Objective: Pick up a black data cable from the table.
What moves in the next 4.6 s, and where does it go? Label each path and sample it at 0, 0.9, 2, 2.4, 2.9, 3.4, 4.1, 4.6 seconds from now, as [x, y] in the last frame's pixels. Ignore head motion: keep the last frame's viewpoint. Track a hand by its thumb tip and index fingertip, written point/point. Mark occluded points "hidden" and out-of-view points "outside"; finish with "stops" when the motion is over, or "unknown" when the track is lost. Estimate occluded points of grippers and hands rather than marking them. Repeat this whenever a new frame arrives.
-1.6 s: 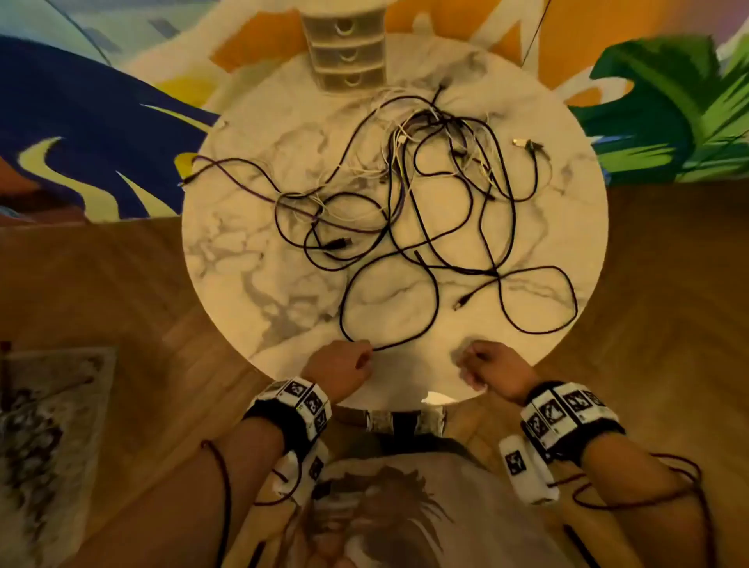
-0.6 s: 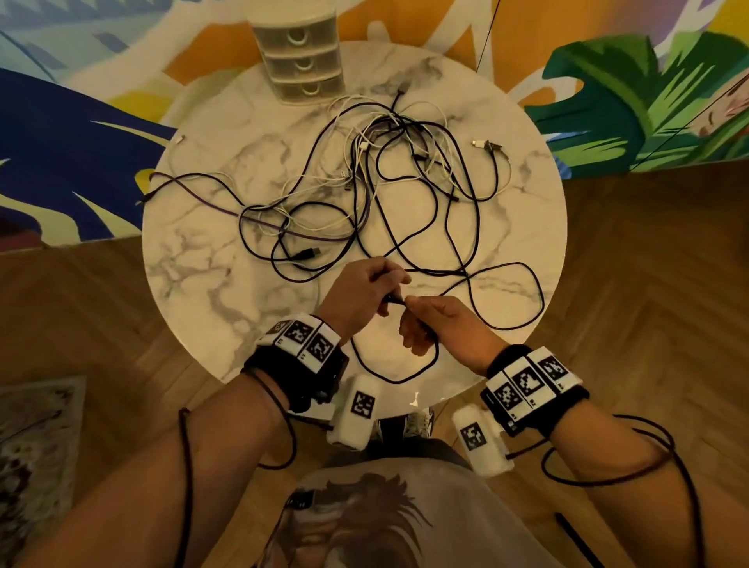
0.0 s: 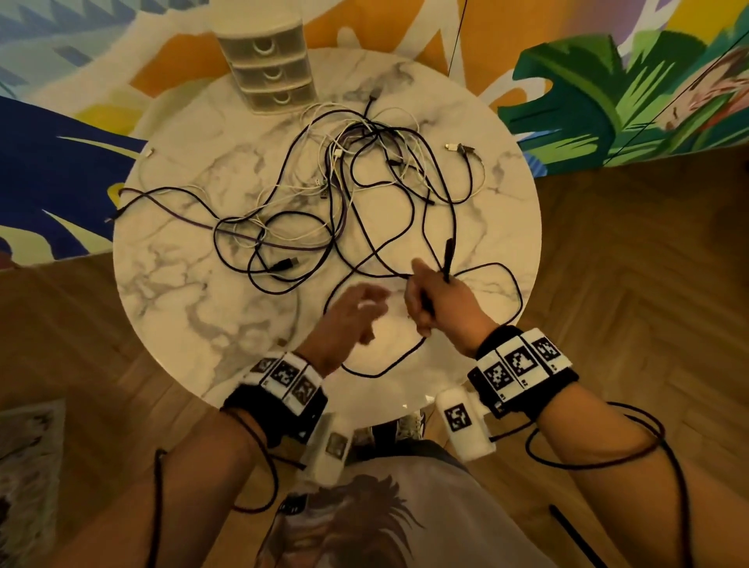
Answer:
black data cable: [424, 322] [409, 335] [404, 254] [430, 216] [427, 213] [479, 185] [442, 200] [449, 182]
tangle of black and white cables: [334, 193] [334, 193] [334, 193] [334, 193] [334, 193] [318, 228] [303, 235] [303, 235]
left hand: [387, 300]/[392, 296] [388, 296]/[371, 304] [402, 270]/[397, 276] [335, 279]/[336, 292] [387, 230]/[368, 242] [339, 261]/[334, 268] [359, 290]/[348, 251] [418, 217]/[413, 199]
right hand: [412, 258]/[417, 310] [384, 284]/[373, 329] [408, 239]/[379, 254] [509, 182]/[483, 215] [404, 243]/[397, 264] [505, 142]/[452, 181] [430, 190]/[405, 217] [447, 153]/[418, 182]

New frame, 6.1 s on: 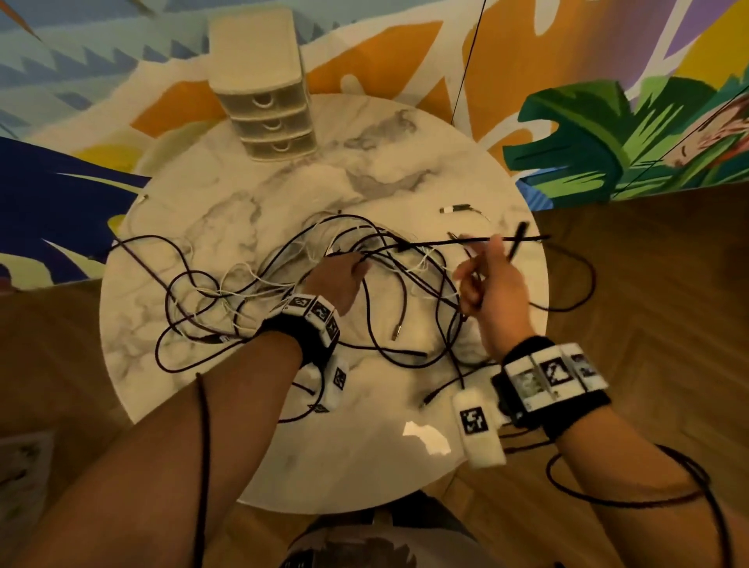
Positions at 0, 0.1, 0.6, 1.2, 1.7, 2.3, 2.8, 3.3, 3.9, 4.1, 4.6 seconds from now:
black data cable: [486, 240] [472, 256] [462, 241] [459, 195] [402, 255] [429, 256] [452, 199] [448, 153] [419, 293] [412, 290] [401, 233]
tangle of black and white cables: [310, 281] [308, 280] [313, 272] [327, 274] [313, 271] [313, 274] [315, 283] [311, 285] [310, 286] [311, 286] [305, 290]
left hand: [368, 260]/[364, 265] [383, 268]/[379, 268] [353, 266]/[352, 259] [347, 303]/[348, 279] [347, 298]/[343, 289] [337, 295]/[333, 288] [323, 311]/[312, 283] [314, 283]/[311, 286] [322, 299]/[319, 299] [325, 299]/[321, 300] [311, 304]/[305, 305]
right hand: [490, 239]/[454, 246] [430, 262]/[408, 276] [453, 222]/[421, 247] [490, 162]/[446, 187] [383, 246]/[364, 276] [363, 252]/[348, 270] [431, 176]/[395, 206] [467, 110]/[417, 150] [338, 266]/[336, 290] [350, 274]/[343, 307] [350, 249]/[332, 270]

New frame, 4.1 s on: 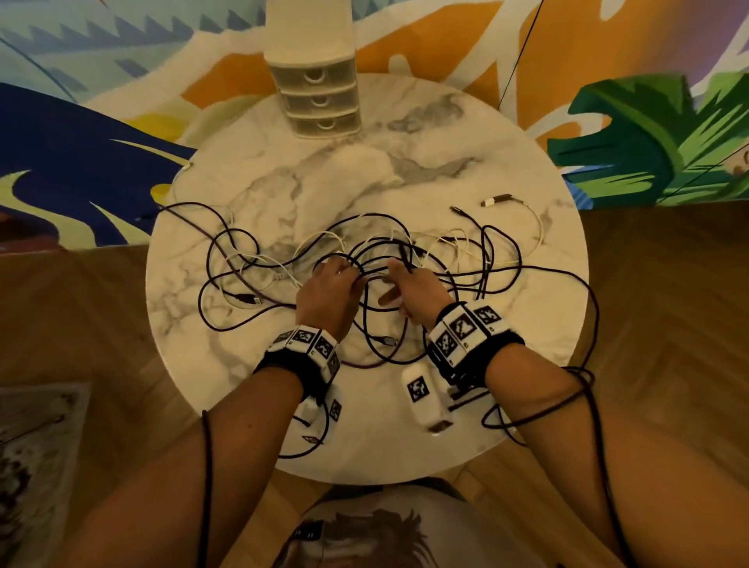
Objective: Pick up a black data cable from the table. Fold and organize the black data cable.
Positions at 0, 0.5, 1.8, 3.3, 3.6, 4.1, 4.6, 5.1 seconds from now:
black data cable: [451, 275] [448, 216] [636, 334] outside outside outside outside outside
tangle of black and white cables: [339, 267] [332, 271] [287, 258] stops
left hand: [363, 277]/[357, 278] [347, 282]/[340, 282] [620, 181]/[599, 192] outside outside/[708, 300] outside outside outside
right hand: [390, 254]/[380, 287] [395, 229]/[376, 248] outside/[674, 301] outside outside outside outside outside

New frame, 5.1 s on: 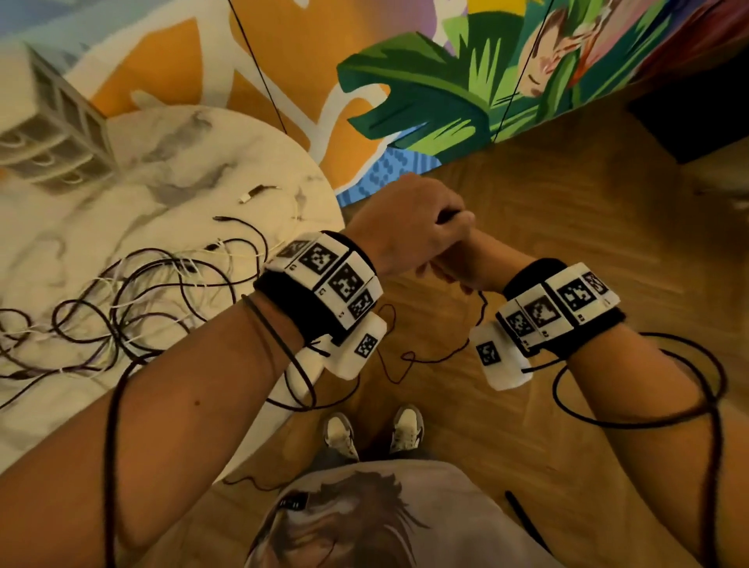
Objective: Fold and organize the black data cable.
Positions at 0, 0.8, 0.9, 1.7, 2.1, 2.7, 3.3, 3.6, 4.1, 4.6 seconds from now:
black data cable: [468, 328] [342, 339] [327, 343] [304, 321] [318, 307] [337, 307] [298, 322] [319, 301] [375, 296] [397, 282]
left hand: [473, 213]/[454, 231] [282, 339]/[277, 333] [289, 318]/[286, 317] [287, 259]/[296, 249] [295, 281]/[288, 242] [301, 374]/[300, 352] [215, 238]/[197, 277] [291, 271]/[278, 284] [362, 375]/[352, 382] [427, 201]/[442, 205]
right hand: [420, 239]/[422, 264] [334, 304]/[329, 312] [311, 312]/[307, 326] [255, 273]/[258, 286] [307, 230]/[298, 262] [331, 191]/[330, 227] [267, 251]/[279, 307] [305, 206]/[280, 236] [384, 189]/[374, 247] [400, 155]/[378, 217]

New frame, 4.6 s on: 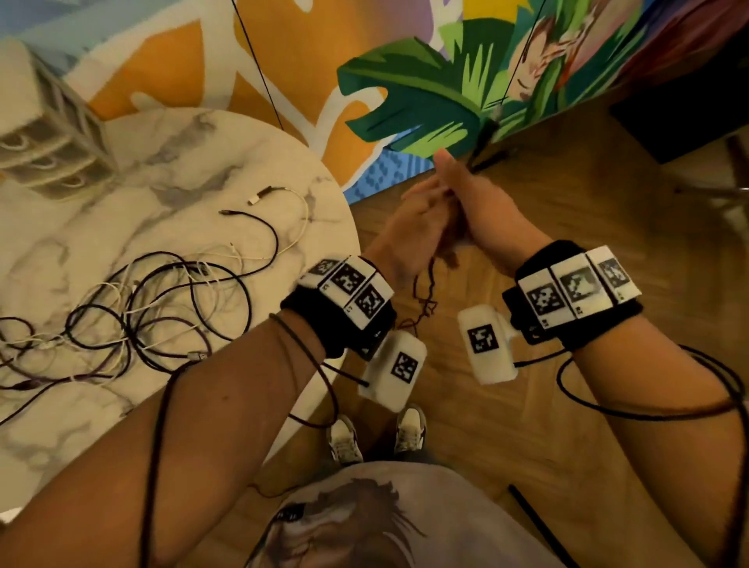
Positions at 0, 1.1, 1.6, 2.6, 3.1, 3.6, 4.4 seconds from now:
black data cable: [431, 275] [425, 244] [464, 207] [413, 277] [407, 305] [395, 331] [387, 324]
left hand: [459, 196]/[476, 199] [462, 262]/[429, 289] [484, 234]/[468, 256] [405, 154]/[378, 196] [430, 286]/[423, 262] [392, 251]/[383, 257] [300, 265]/[298, 249]
right hand: [436, 152]/[410, 213] [434, 280]/[438, 299] [450, 268]/[465, 288] [469, 322]/[472, 310] [370, 243]/[350, 269] [370, 285]/[365, 276] [372, 280]/[367, 313]

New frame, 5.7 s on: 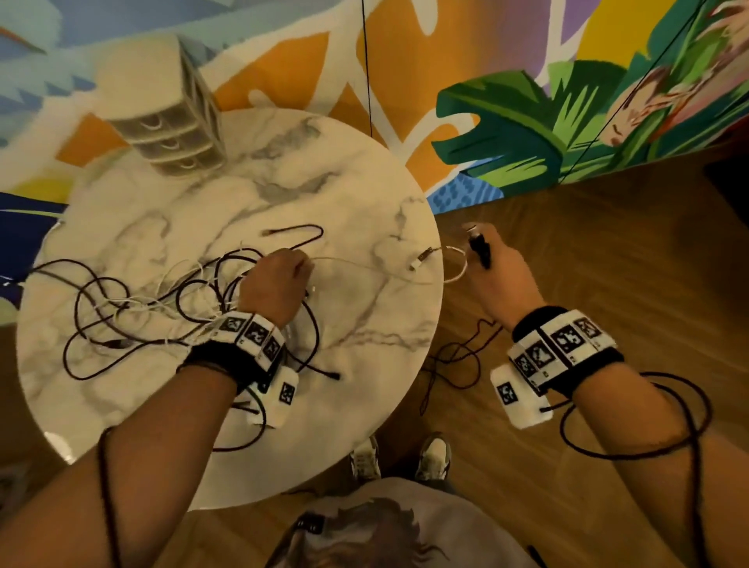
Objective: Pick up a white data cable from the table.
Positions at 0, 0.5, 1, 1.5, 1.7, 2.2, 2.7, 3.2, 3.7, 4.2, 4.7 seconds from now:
black data cable: [468, 340] [372, 265] [429, 311] [434, 307] [461, 285] [416, 263] [343, 243] [434, 265] [420, 286] [432, 270] [379, 269]
white data cable: [392, 275] [332, 282] [369, 262] [375, 264] [391, 211] [355, 262] [310, 260] [332, 208] [343, 240] [337, 216] [321, 282]
tangle of black and white cables: [199, 305] [219, 313] [212, 305] [227, 306] [221, 304] [217, 300] [232, 309] [230, 259] [242, 271] [238, 252] [251, 259]
left hand: [308, 260]/[305, 265] [319, 324]/[306, 298] [329, 298]/[321, 279] [330, 292]/[324, 299] [284, 275]/[283, 282] [289, 274]/[284, 274] [276, 313]/[272, 279] [204, 269]/[200, 250] [307, 249]/[298, 252] [297, 285]/[302, 271] [307, 265]/[310, 297]
right hand: [463, 252]/[460, 234] [351, 265]/[371, 292] [386, 249]/[414, 276] [382, 229]/[419, 260] [447, 154]/[448, 193] [394, 228]/[386, 217] [327, 244]/[348, 268] [403, 176]/[422, 211] [362, 216]/[396, 242] [390, 183]/[413, 222] [340, 268]/[369, 300]

